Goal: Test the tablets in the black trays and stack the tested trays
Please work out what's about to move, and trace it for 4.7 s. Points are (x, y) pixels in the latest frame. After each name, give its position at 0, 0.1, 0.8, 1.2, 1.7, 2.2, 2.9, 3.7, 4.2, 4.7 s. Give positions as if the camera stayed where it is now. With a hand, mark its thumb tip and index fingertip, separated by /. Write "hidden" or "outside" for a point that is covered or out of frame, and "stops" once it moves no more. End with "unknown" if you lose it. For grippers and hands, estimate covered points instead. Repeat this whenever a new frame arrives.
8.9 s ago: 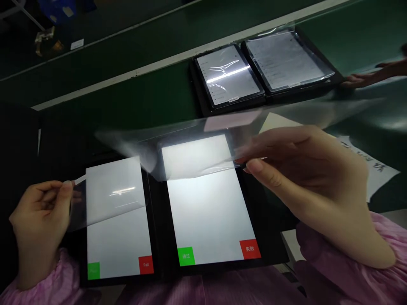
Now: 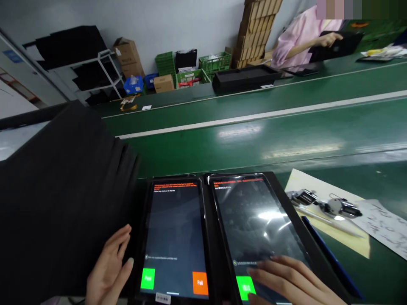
black tray with two tablets: (215, 240) (215, 240) (215, 240) (215, 240) (215, 240) (215, 240) (215, 240) (215, 240) (210, 242) (204, 143)
left hand: (127, 255)/(124, 235) (135, 234)/(135, 220) (154, 266)/(150, 202) (155, 209)/(164, 200) (161, 198)/(165, 189) (159, 198)/(165, 190) (170, 211)/(175, 194) (191, 212)/(196, 202) unknown

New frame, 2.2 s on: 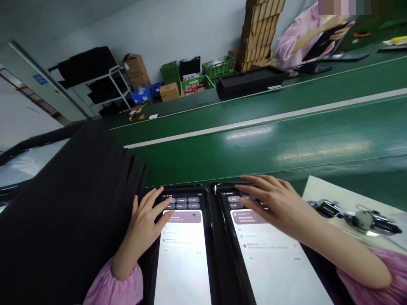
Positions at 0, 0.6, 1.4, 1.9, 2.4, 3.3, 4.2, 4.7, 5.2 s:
black tray with two tablets: (219, 252) (219, 252) (219, 252) (219, 256) (209, 153) (242, 149) stops
clear protective film: hidden hidden hidden hidden (252, 240) (252, 240) (239, 213) (244, 225) (250, 238)
left hand: (166, 209)/(172, 200) (177, 223)/(182, 205) (198, 225)/(203, 214) unknown
right hand: (244, 198)/(238, 188) (279, 191)/(270, 176) (281, 203)/(285, 174) (342, 284)/(321, 259) (278, 156)/(263, 148) (264, 190)/(256, 181) (260, 223)/(257, 227) unknown

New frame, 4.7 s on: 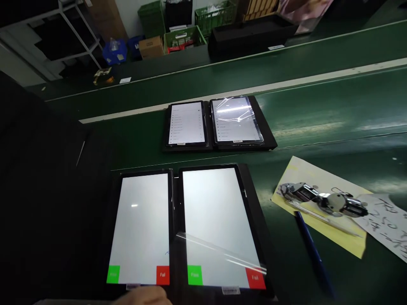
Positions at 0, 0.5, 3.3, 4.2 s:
black tray with two tablets: (178, 227) (178, 227) (178, 227) (194, 225)
clear protective film: (213, 210) (217, 224) (219, 219) (219, 219)
clear protective film: (141, 227) (141, 227) (109, 239) (141, 151)

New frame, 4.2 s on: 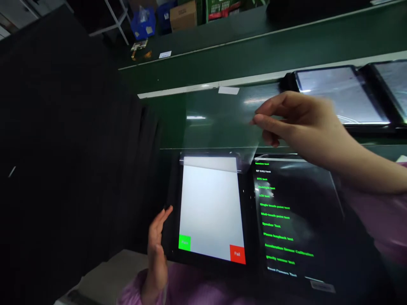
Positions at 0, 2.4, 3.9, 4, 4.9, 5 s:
black tray with two tablets: (252, 216) (243, 220) (254, 217) (250, 216) (248, 217) (252, 216)
clear protective film: (219, 131) (215, 217) stops
left hand: (155, 243)/(158, 211) (167, 206)/(155, 191) (177, 160)/(181, 152) (179, 158)/(183, 151) (179, 161)/(182, 153) (178, 164)/(177, 152)
right hand: (250, 118)/(260, 118) outside unknown

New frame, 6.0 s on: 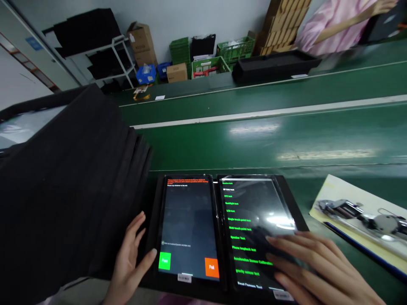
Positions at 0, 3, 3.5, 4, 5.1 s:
left hand: (151, 241)/(141, 216) (168, 226)/(162, 220) (155, 220)/(148, 214) (166, 210)/(163, 214) (191, 195)/(203, 187)

